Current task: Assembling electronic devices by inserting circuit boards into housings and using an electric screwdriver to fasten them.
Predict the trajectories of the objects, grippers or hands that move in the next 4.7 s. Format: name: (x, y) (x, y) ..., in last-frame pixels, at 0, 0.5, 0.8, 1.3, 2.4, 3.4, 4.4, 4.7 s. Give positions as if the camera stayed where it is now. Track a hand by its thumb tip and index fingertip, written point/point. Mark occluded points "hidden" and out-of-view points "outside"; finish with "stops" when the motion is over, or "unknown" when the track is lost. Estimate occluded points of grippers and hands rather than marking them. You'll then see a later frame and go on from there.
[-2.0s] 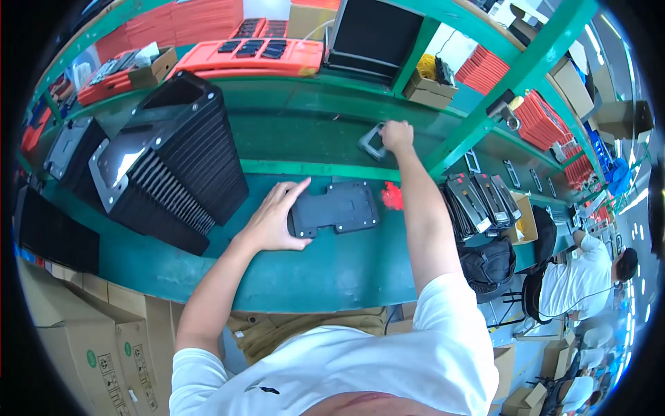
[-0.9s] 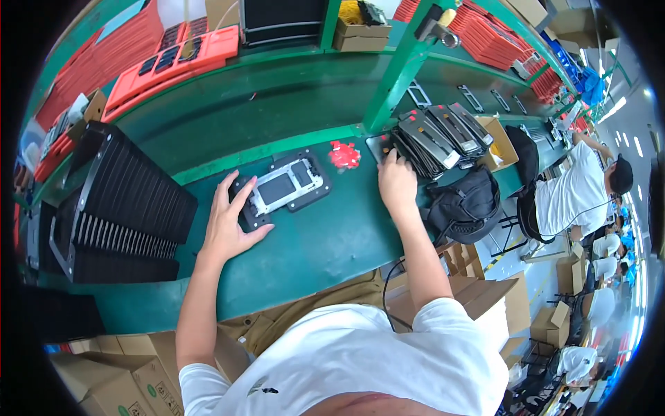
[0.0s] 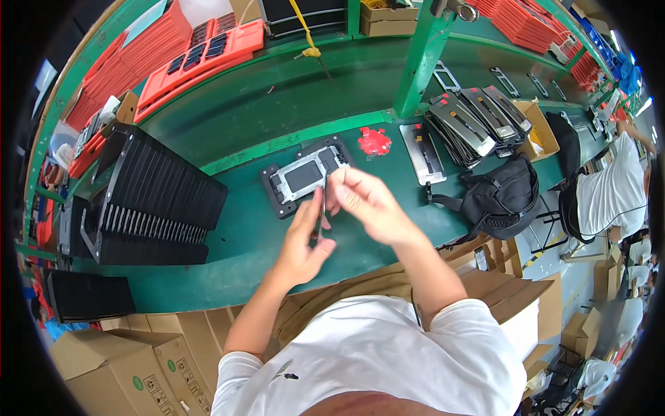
black plastic fixture tray: (308, 176) (308, 176) (308, 176) (308, 176) (308, 176) (311, 174) (315, 173) (310, 162)
phone screen panel: (322, 208) (319, 187) (284, 188) (290, 183) (319, 166) (310, 168) (317, 168) (309, 158)
long yellow elastic band: (303, 26) (303, 26) (303, 26) (303, 26) (303, 26) (303, 26) (307, 115) (307, 71)
left hand: (338, 239)/(316, 185) (321, 219)/(312, 184) (289, 205)/(287, 178) (251, 189)/(305, 178) (315, 188)/(305, 141) (287, 200)/(280, 169) (295, 213)/(287, 170) (293, 200)/(283, 162)
right hand: (335, 187)/(331, 187) (326, 159)/(324, 169) (342, 145)/(342, 153) (316, 198)/(306, 196) (341, 157)/(343, 140) (340, 153)/(331, 134) (308, 240)/(315, 234) (303, 210)/(311, 216)

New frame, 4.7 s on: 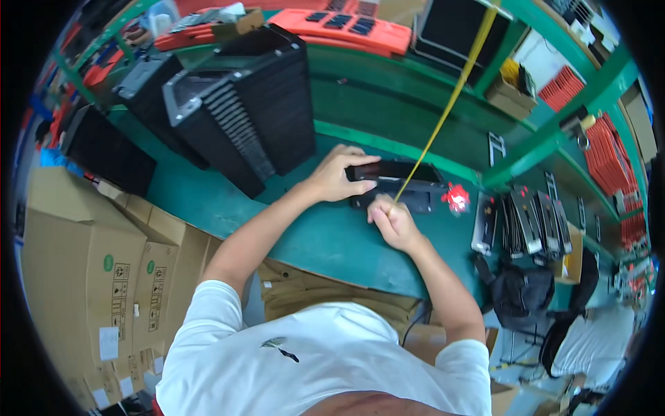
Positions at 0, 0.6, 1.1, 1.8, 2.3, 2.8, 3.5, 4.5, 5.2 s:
black plastic fixture tray: (395, 175) (234, 58) (235, 63) (319, 123) (197, 143) (130, 131) (102, 132) stops
phone screen panel: (395, 171) (236, 51) (233, 58) (318, 113) (192, 138) (126, 129) (98, 129) stops
stack of black trays with screens: (247, 109) (247, 109) (255, 110) (316, 151) (200, 168) (153, 154) (126, 159) stops
long yellow elastic band: (449, 104) (468, 77) outside outside stops
black cover tray: hidden hidden (67, 135) (67, 135) (67, 135) (67, 135) (67, 135) (87, 125) (61, 145)
left hand: (366, 196)/(375, 160) (192, 111)/(188, 64) (206, 137)/(211, 116) (313, 289)/(264, 220) (265, 225)/(206, 206) (203, 195)/(155, 196) (149, 52)/(118, 48) (91, 123)/(89, 132) (74, 113)/(71, 134)
right hand: (372, 210)/(374, 219) (408, 188)/(403, 200) (520, 129)/(530, 114) (341, 241)/(335, 206) (241, 236)/(258, 139) (208, 206)/(208, 158) (230, 189)/(227, 187) (236, 194)/(232, 193) (231, 196)/(228, 194)

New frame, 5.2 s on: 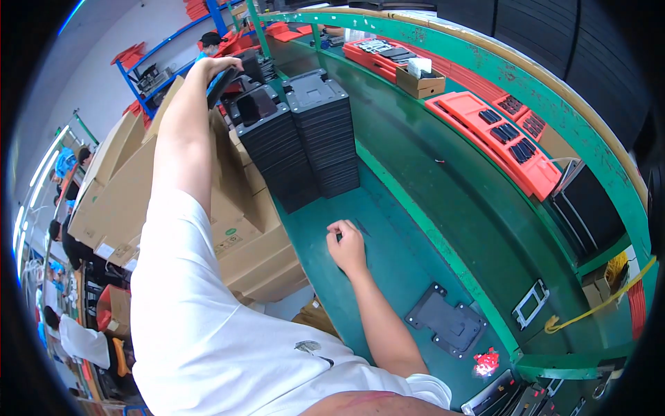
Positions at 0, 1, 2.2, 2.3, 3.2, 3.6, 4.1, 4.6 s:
silver metal phone frame: (531, 304) (531, 304) (531, 304) (531, 304) (531, 304) (531, 304) (506, 272) (498, 293)
stack of empty black trays: (326, 135) (326, 135) (326, 135) (322, 131) (336, 130) (375, 193) (393, 205) (393, 205)
black cover tray: (221, 85) (237, 74) (264, 94) (260, 94) (262, 92) (255, 101) stops
left hand: (246, 69)/(235, 80) (274, 83)/(256, 88) (290, 85)/(258, 96) (297, 87)/(262, 93) (291, 88)/(260, 94) (300, 127)/(276, 83) (347, 269)/(344, 237) (336, 396)/(295, 388)
right hand: (333, 232)/(332, 229) (326, 228)/(326, 226) (336, 212)/(364, 185) (336, 190)/(376, 162) (342, 191)/(389, 156) (394, 259)/(434, 216) (518, 267)/(520, 263) (512, 304)/(515, 304)

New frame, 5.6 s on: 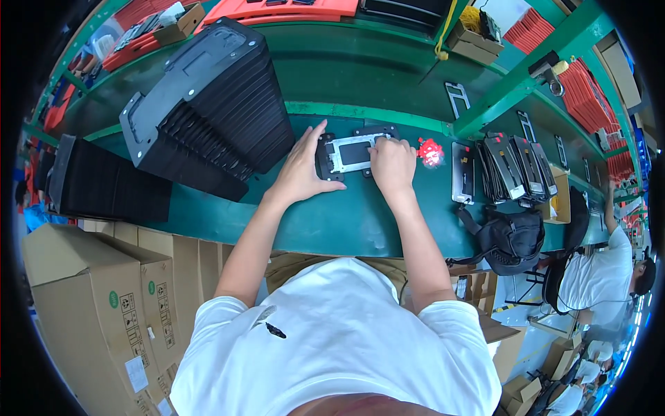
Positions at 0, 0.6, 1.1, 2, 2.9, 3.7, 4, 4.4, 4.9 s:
phone screen panel: (463, 172) (456, 165) (379, 193) (350, 184) (360, 158) (369, 147) (365, 150) (365, 150) (359, 148)
left hand: (340, 187)/(327, 123) (341, 179)/(325, 123) (385, 218)/(380, 172) (349, 204)/(358, 175) (340, 163)/(345, 141) (362, 165)/(363, 125) (353, 169)/(353, 129) (352, 168)/(353, 129) (332, 177)/(327, 139)
right hand: (373, 150)/(380, 151) (451, 179)/(467, 164) (390, 190)/(393, 170) (414, 155)/(409, 159) (367, 159)/(361, 163) (386, 139)/(388, 128) (379, 145)/(388, 128) (380, 145)/(389, 128) (388, 156)/(387, 131)

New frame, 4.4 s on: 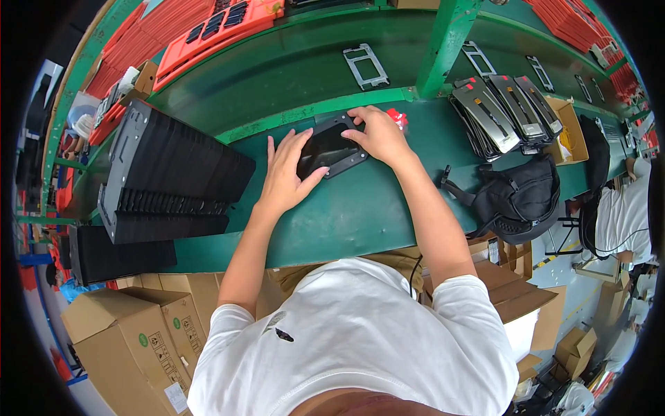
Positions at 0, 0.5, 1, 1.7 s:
black plastic fixture tray: (330, 148) (333, 148) (290, 251) (211, 219)
phone screen panel: (327, 147) (322, 146) (272, 263) (195, 230)
stack of empty black trays: (173, 175) (173, 175) (173, 175) (191, 145)
left hand: (319, 169)/(305, 131) (304, 183)/(289, 147) (272, 304)/(257, 270) (220, 253)/(188, 251)
right hand: (345, 135)/(351, 114) (356, 143)/(348, 118) (329, 139)/(332, 110) (247, 170)/(241, 102)

